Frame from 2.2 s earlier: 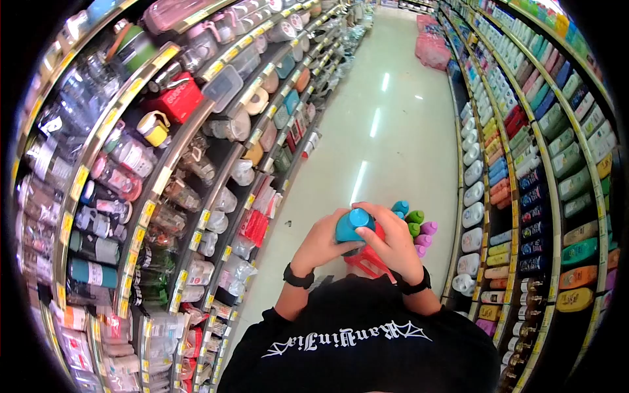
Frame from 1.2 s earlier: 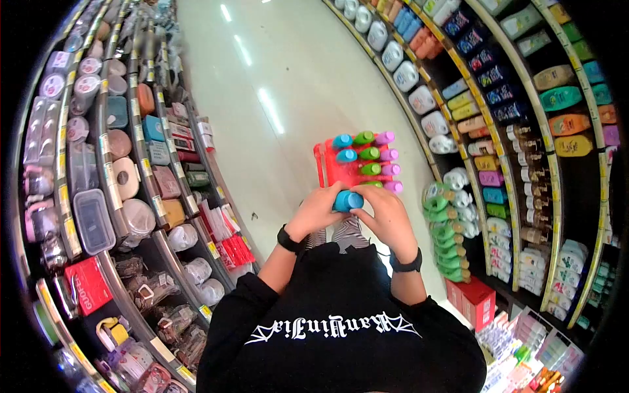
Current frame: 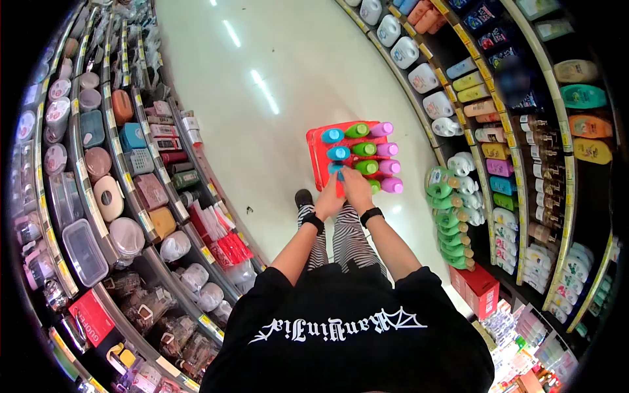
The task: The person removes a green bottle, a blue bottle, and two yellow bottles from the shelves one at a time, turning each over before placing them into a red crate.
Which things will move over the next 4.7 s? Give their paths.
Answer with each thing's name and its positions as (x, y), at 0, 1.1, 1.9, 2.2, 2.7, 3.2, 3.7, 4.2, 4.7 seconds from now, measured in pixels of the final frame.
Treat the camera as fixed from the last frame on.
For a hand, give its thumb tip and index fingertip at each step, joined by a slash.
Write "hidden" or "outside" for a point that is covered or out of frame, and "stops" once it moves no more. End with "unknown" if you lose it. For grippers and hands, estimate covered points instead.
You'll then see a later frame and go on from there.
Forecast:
left hand: (347, 189)/(335, 169) (370, 265)/(367, 231) (426, 321)/(446, 292) (382, 339)/(405, 314) (380, 351)/(405, 332) (434, 361)/(456, 345) (467, 351)/(486, 336) (517, 314)/(534, 293) (539, 279)/(551, 257)
right hand: (343, 183)/(343, 169) (438, 242)/(442, 226) (463, 308)/(468, 299) (411, 328)/(419, 320) (407, 347)/(415, 342) (453, 360)/(458, 357) (474, 353)/(477, 349) (516, 321)/(519, 317) (540, 283)/(542, 279)

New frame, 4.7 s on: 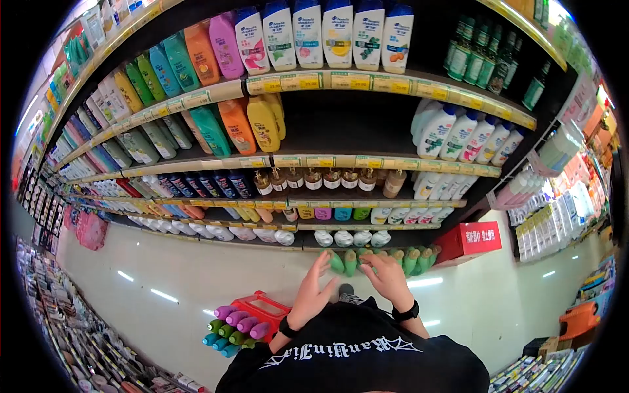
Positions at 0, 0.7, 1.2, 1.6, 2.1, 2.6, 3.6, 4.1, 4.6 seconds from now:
yellow shampoo bottle: (262, 125) (262, 125) (262, 125) (268, 124) (283, 141) (325, 184) (305, 356) outside outside
left hand: (338, 280)/(323, 251) (311, 195)/(292, 179) (271, 136)/(252, 117) (270, 130)/(252, 108) (281, 145)/(271, 125) (332, 190)/(311, 180) (312, 357)/(294, 361) outside outside
right hand: (362, 267)/(364, 259) (342, 192)/(340, 185) (290, 149)/(289, 138) (273, 139)/(282, 120) (280, 150)/(282, 128) (329, 196)/(324, 178) (305, 354)/(287, 347) outside outside

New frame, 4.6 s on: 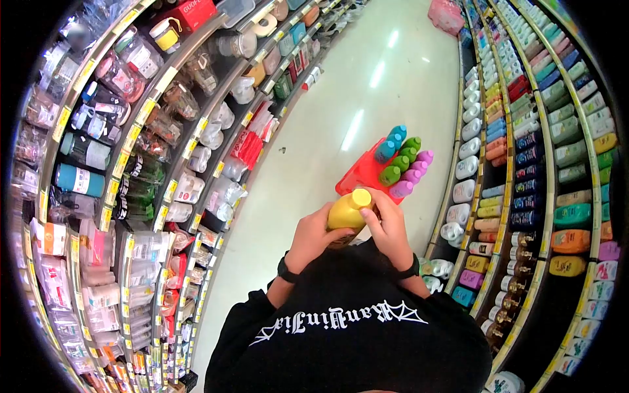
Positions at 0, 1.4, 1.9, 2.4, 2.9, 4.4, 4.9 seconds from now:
yellow shampoo bottle: (348, 212) (388, 98) (371, 110) (377, 151) (379, 157) stops
left hand: (354, 229)/(340, 208) (385, 106)/(387, 94) (365, 119)/(373, 109) (373, 154)/(381, 145) (377, 160)/(382, 146) (373, 167)/(387, 168) (399, 292)/(413, 293)
right hand: (359, 211)/(362, 189) (398, 87)/(406, 83) (378, 100)/(388, 96) (377, 152)/(383, 145) (377, 161)/(384, 154) (403, 217)/(405, 217) (403, 339)/(405, 338)

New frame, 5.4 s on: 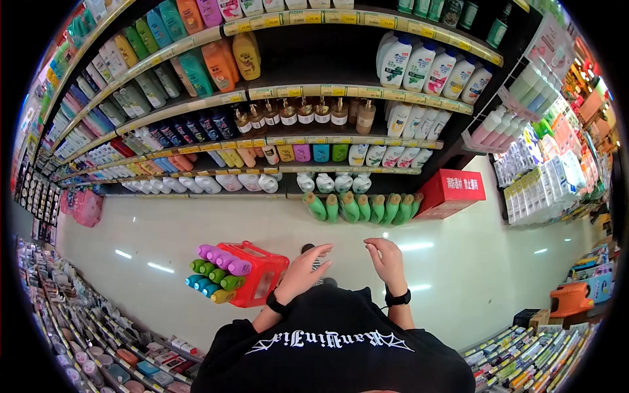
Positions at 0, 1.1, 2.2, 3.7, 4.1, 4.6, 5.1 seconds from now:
yellow shampoo bottle: (247, 56) (247, 56) (247, 56) (280, 79) (271, 127) (254, 210) (259, 331)
left hand: (330, 264)/(330, 247) (277, 153)/(276, 143) (240, 71)/(237, 64) (279, 82)/(274, 65) (275, 130)/(261, 120) (265, 213)/(245, 209) (271, 329)/(247, 330)
right hand: (368, 245)/(368, 243) (310, 130)/(311, 130) (264, 68)/(262, 61) (280, 83)/(274, 65) (277, 124)/(261, 112) (256, 203)/(235, 198) (260, 337)/(235, 336)

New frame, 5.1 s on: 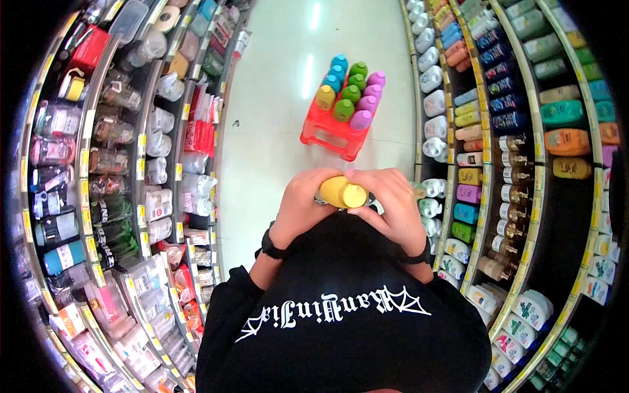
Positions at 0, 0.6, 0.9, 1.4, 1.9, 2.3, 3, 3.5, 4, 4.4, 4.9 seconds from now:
yellow shampoo bottle: (341, 193) (281, 151) (297, 95) (322, 85) (322, 104) (319, 102) (320, 102) (321, 103) stops
left hand: (338, 202)/(339, 173) (286, 163)/(283, 134) (296, 107)/(294, 80) (318, 89)/(318, 72) (321, 114)/(319, 98) stops
right hand: (350, 210)/(351, 175) (282, 158)/(277, 127) (300, 94)/(299, 68) (324, 86)/(326, 71) (323, 107)/(327, 98) (321, 105)/(325, 97) (324, 105)/(326, 96) (336, 100)/(339, 89) (348, 109)/(348, 103) (350, 102)/(351, 98) (352, 98)/(353, 94)

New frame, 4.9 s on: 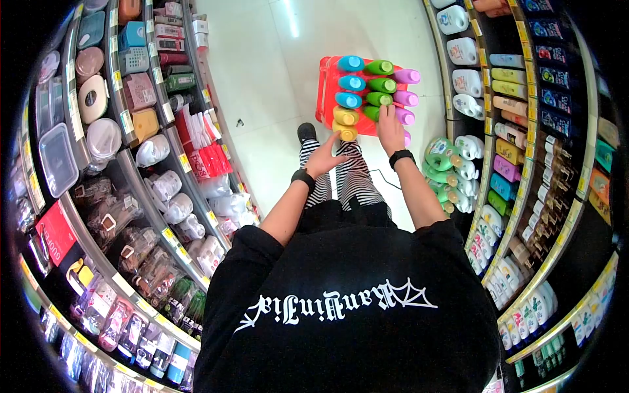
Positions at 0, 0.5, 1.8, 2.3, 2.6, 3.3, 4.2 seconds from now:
left hand: (347, 159)/(337, 130) (342, 159)/(333, 128) (385, 328)/(412, 314) (419, 349)/(439, 344) (428, 349)/(446, 344) (499, 318)/(517, 309) (553, 271)/(566, 259)
right hand: (382, 118)/(383, 112) (383, 123)/(388, 108) (427, 331)/(426, 332) (424, 351)/(419, 351) (422, 347)/(418, 346) (484, 325)/(482, 325) (543, 290)/(539, 287)

